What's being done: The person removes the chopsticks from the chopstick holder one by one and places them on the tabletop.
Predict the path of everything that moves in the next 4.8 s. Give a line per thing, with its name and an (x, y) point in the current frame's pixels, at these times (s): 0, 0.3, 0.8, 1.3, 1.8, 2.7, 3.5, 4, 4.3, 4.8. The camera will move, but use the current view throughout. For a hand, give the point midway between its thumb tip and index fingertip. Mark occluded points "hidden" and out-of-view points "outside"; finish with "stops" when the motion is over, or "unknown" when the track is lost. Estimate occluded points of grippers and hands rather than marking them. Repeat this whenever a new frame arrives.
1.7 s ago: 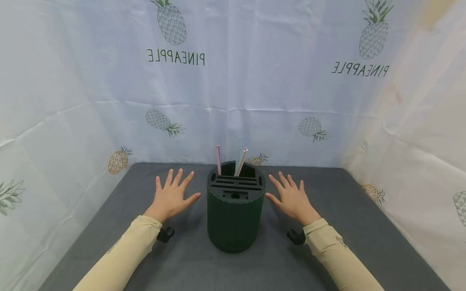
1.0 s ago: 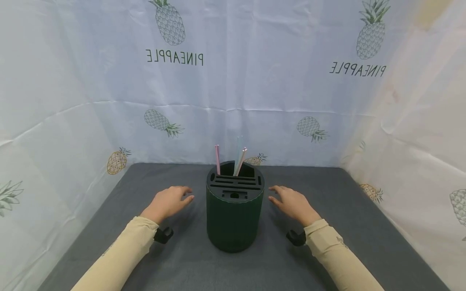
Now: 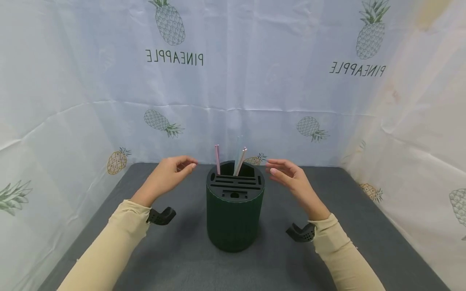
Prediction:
pink chopstick: (218, 164) (218, 164) (218, 164) (218, 164) (217, 161) (163, 149) (187, 225) (188, 230) stops
left hand: (196, 167) (205, 148) (216, 156) (217, 165) (217, 162) (155, 118) (189, 200) (192, 208) (192, 208) (193, 162)
right hand: (270, 167) (261, 172) (258, 176) stops

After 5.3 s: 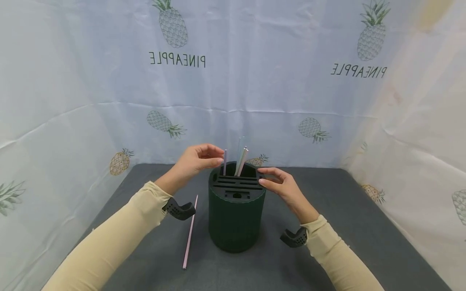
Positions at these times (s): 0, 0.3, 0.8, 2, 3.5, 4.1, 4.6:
purple chopstick: (225, 165) (225, 165) (224, 160) (174, 213) (182, 230) stops
left hand: (223, 159) (226, 167) (224, 159) (174, 187) (186, 205) (211, 143) (234, 149)

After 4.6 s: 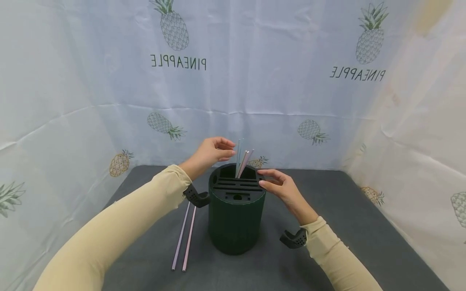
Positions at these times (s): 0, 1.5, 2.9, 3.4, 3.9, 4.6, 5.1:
light blue chopstick: (238, 159) (160, 114) (174, 234) stops
left hand: (235, 150) (145, 90) (179, 207) (181, 209) (182, 193) (240, 157) (243, 170)

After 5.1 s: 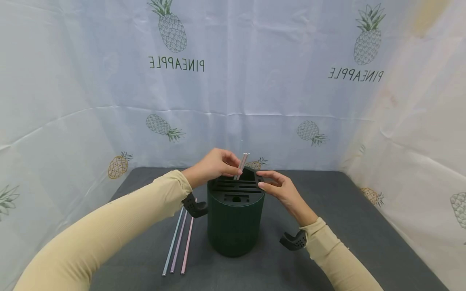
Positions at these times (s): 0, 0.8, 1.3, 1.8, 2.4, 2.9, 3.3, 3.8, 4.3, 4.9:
light green chopstick: (238, 167) (196, 116) (157, 163) (157, 223) (161, 233) stops
left hand: (242, 172) (193, 92) (153, 134) (161, 194) (170, 209) (173, 211) (174, 202) (213, 148) (243, 169) (240, 163)

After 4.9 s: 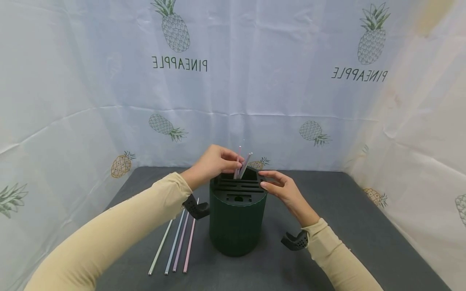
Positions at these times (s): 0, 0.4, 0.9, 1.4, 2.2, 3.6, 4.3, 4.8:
pink chopstick: (237, 165) (213, 135) (156, 153) (152, 217) (154, 233) stops
purple chopstick: (245, 166) (245, 166) (245, 166) (245, 166) (245, 166) (245, 166) (246, 165) (235, 158)
left hand: (243, 164) (208, 109) (151, 124) (159, 187) (164, 208) (208, 150) (245, 172) (238, 153)

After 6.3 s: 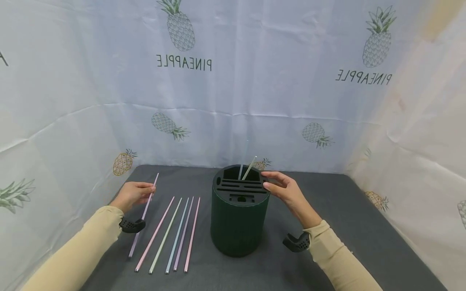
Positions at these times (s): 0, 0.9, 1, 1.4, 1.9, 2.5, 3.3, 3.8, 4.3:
purple chopstick: (144, 215) (148, 232) stops
light green chopstick: (250, 167) (250, 167) (250, 167) (250, 167) (250, 167) (250, 167) (249, 168) (242, 158) (176, 108)
left hand: (152, 191) (158, 211) (158, 211) (159, 212) (162, 202) (218, 152) (249, 174) (244, 152) (170, 88)

